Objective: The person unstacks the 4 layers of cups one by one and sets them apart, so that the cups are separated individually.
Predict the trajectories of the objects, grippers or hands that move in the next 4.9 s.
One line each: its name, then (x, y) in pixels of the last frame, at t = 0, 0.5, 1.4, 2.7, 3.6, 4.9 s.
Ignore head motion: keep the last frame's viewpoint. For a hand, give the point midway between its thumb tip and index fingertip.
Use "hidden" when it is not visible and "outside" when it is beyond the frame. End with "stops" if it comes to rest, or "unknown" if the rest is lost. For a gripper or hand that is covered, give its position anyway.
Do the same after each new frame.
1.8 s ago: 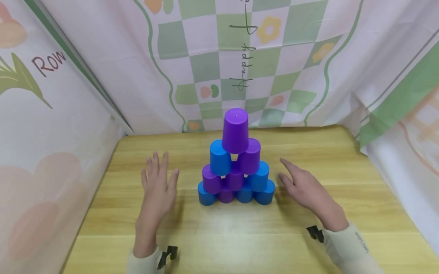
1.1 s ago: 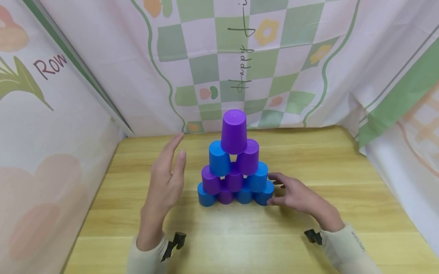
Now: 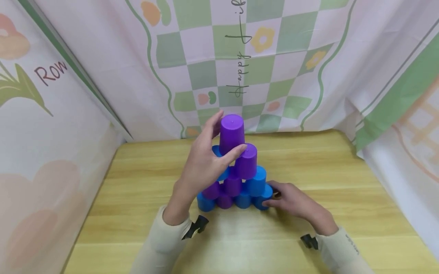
purple plastic cup: (232, 135) (232, 134) (193, 135) (137, 174) (132, 180) (133, 185)
left hand: (242, 129) (241, 130) (203, 129) (145, 169) (140, 176) (140, 183)

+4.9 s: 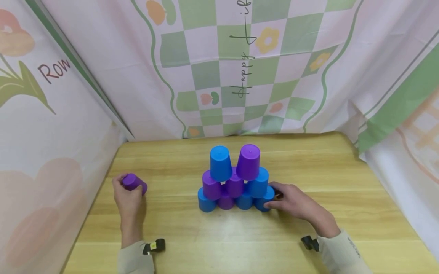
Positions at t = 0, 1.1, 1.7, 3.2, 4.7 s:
left hand: (142, 182) (137, 173) (150, 165) (211, 155) (231, 157)

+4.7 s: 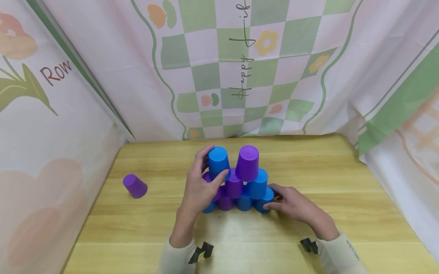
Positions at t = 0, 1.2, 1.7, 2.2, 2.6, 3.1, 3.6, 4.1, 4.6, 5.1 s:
blue plastic cup: (219, 164) (177, 159) (164, 162) (158, 168) (155, 171) (153, 175) (153, 178) stops
left hand: (230, 159) (185, 154) (173, 156) (168, 161) (164, 165) (163, 170) (163, 173) stops

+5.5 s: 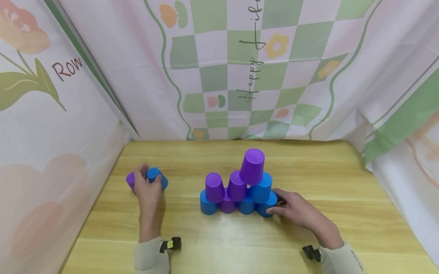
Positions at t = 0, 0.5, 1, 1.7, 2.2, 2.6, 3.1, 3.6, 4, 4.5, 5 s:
left hand: (161, 170) (160, 165) (166, 160) (192, 158) (205, 157) (221, 157) (245, 160) (259, 166) (261, 165) (261, 161) (260, 161)

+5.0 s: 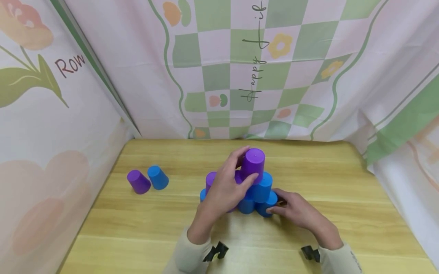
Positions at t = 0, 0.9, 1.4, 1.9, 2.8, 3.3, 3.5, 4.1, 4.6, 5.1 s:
purple plastic cup: (252, 166) (247, 162) (236, 156) (219, 152) (190, 149) (183, 154) (182, 156) (180, 161) (182, 166) (179, 166)
left hand: (262, 161) (256, 159) (244, 152) (226, 147) (197, 143) (192, 148) (191, 150) (189, 157) (191, 162) (189, 162)

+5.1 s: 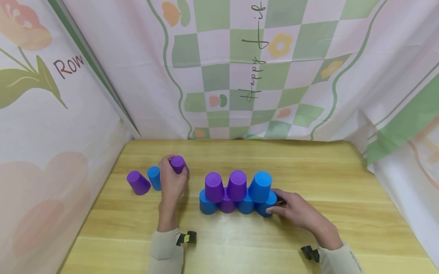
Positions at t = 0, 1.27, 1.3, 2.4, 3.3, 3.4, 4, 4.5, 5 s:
left hand: (188, 162) (188, 165) (188, 165) (186, 165) (183, 159) (182, 159) (197, 161) (217, 172) (226, 177)

